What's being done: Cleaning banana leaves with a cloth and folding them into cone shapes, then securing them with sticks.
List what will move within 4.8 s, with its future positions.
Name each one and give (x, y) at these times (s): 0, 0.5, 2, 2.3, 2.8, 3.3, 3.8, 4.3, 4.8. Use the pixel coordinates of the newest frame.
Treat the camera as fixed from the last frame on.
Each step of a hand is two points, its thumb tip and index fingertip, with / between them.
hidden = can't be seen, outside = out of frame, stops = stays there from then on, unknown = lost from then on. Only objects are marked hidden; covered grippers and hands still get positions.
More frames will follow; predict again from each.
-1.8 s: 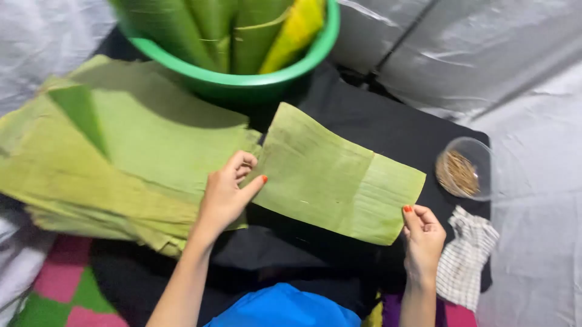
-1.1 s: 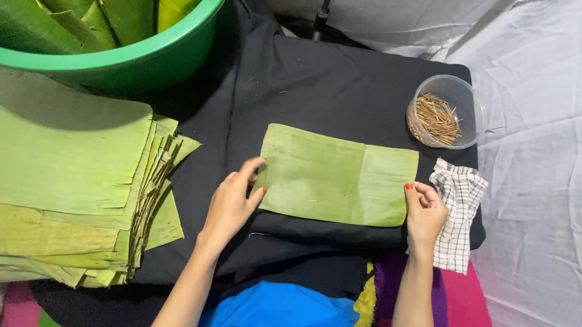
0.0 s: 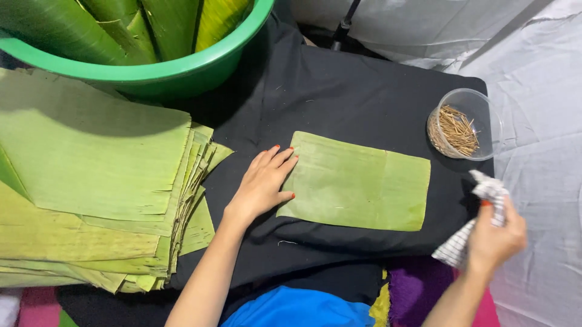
green banana leaf piece: (356, 183) (348, 181) (346, 183) (344, 183) (351, 183) (362, 186) (355, 186) (354, 182) (356, 188)
white checkered cloth: (476, 216) (387, 194) (388, 192) (379, 194) (389, 195) (332, 192) (441, 210) (480, 229) (480, 229)
left hand: (290, 196)/(294, 157) (291, 199)/(292, 159) (292, 201)/(286, 156) (292, 201)/(286, 156) (292, 201)/(287, 156) (295, 202)/(289, 157) (291, 194)/(289, 157) (275, 179)/(297, 171) (286, 191)/(294, 185)
right hand: (488, 204)/(506, 197) (361, 181)/(370, 166) (368, 171)/(375, 158) (356, 173)/(364, 160) (367, 173)/(376, 161) (293, 177)/(299, 158) (436, 189)/(447, 179) (418, 199)/(429, 189) (416, 196)/(426, 185)

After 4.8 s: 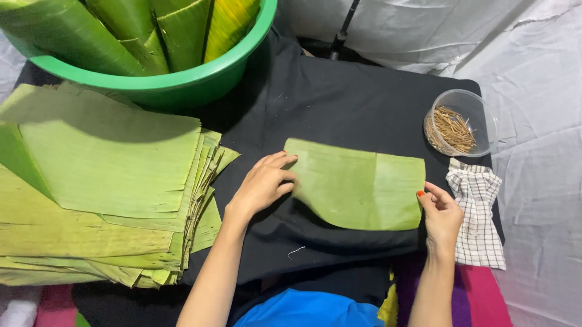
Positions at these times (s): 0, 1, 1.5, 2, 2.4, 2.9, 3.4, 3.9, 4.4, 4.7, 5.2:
green banana leaf piece: (358, 186) (341, 176) (346, 179) (339, 179) (340, 169) (345, 163) (357, 163) (348, 169) (338, 163) (339, 159) (354, 159)
left hand: (291, 190)/(298, 184) (316, 163)/(306, 183) (318, 162)/(319, 177) (315, 175)/(323, 173) (318, 176)/(327, 164) (311, 183)/(313, 176) (334, 189)/(337, 164) (329, 173)/(334, 175) (327, 177)/(324, 184) (332, 174)/(330, 169) (309, 168)/(320, 161)
right hand: (417, 193)/(426, 183) (389, 205)/(388, 196) (337, 204)/(334, 205) (345, 213)/(365, 159) (358, 179)/(362, 151) (352, 179)/(373, 147) (357, 175)/(370, 150) (353, 189)/(361, 162) (330, 204)/(340, 197) (332, 205)/(341, 207) (356, 210)/(347, 203)

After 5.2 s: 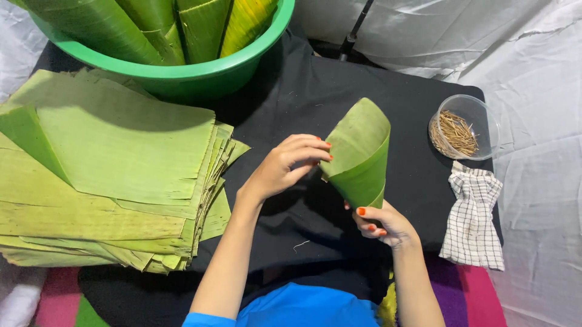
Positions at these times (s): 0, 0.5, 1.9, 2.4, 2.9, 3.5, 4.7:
green banana leaf piece: (361, 157) (353, 165) (339, 173) (333, 172) (325, 167) stops
left hand: (317, 164)/(330, 157) (328, 187)/(332, 182) (341, 187)/(336, 195) (342, 189)/(333, 184) (340, 186)/(327, 175) (341, 182)/(330, 174) (337, 182)/(324, 168)
right hand: (360, 209)/(351, 202) (361, 212)/(349, 205) (329, 206)/(345, 192) (336, 214)/(347, 181) (365, 186)/(366, 175) (368, 187)/(365, 176) (382, 194)/(381, 182)

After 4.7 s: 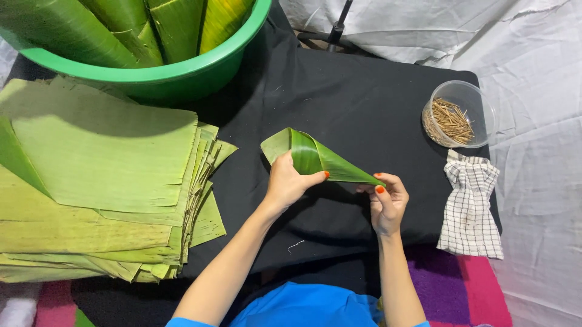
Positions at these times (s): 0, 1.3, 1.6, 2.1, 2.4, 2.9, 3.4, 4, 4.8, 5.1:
green banana leaf piece: (315, 159) (321, 161) (318, 160) (349, 152) (397, 140) (430, 124) (424, 123) (422, 125) (426, 124) (421, 122)
left hand: (330, 176)/(317, 163) (338, 177)/(329, 168) (336, 176)/(327, 168) (371, 168)/(361, 161) (421, 154)/(411, 148) (441, 140)/(431, 135) (435, 137)/(426, 133) stops
right hand: (378, 187)/(377, 174) (359, 184)/(361, 171) (359, 185)/(361, 169) (405, 178)/(394, 169) (450, 172)/(439, 163) (498, 130)/(495, 120) (451, 120)/(450, 118) (449, 120)/(452, 120) (465, 119)/(463, 113) (469, 117)/(468, 107)

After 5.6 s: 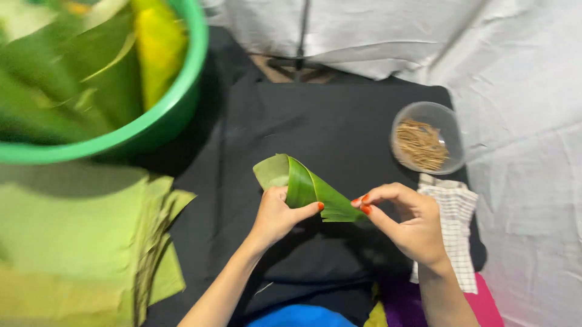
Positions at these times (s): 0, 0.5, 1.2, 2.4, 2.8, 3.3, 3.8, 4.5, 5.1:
green banana leaf piece: (306, 186) (254, 209) (249, 205) (254, 209) (258, 208) (255, 213) stops
thin wooden stick: (357, 203) (287, 232) (271, 228) (283, 223) (288, 221) (286, 226) (282, 229) (280, 227) hidden
left hand: (325, 205)/(317, 201) (273, 231)/(267, 225) (271, 225)/(266, 221) (273, 235)/(256, 238) (271, 235)/(252, 242) (273, 241)/(248, 246) (274, 243)/(247, 247) (270, 241)/(247, 243) (267, 238)/(259, 229)
right hand: (361, 208)/(362, 202) (295, 234)/(296, 232) (276, 229)/(277, 232) (286, 224)/(288, 216) (290, 216)/(293, 211) (288, 215)/(288, 224) (281, 221)/(282, 231) (281, 219)/(280, 222) (287, 222)/(284, 204)

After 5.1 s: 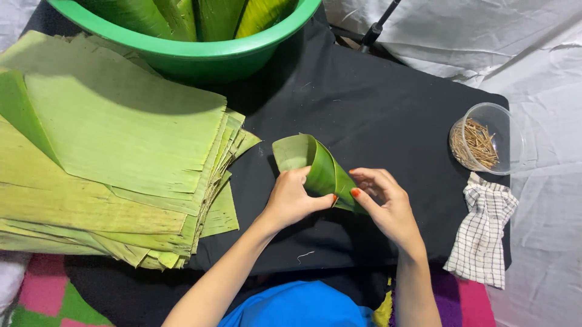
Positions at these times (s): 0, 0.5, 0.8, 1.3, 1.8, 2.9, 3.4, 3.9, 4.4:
green banana leaf piece: (320, 172) (333, 172) (334, 170) (329, 164) (326, 160) (320, 175) (325, 178) (333, 171) (305, 130)
left hand: (335, 198)/(326, 189) (331, 182)/(327, 173) (329, 186)/(323, 179) (326, 186)/(320, 166) (316, 168)/(305, 144) (298, 161)/(294, 149) (301, 154)/(315, 134) (287, 157)/(325, 135) (308, 194)/(278, 121)
right hand: (352, 189)/(351, 171) (357, 203)/(360, 177) (368, 192)/(372, 178) (371, 192)/(373, 174) (369, 194)/(375, 182) (366, 195)/(375, 185) (363, 193)/(368, 180) (361, 195)/(370, 176) (316, 182)/(315, 162)

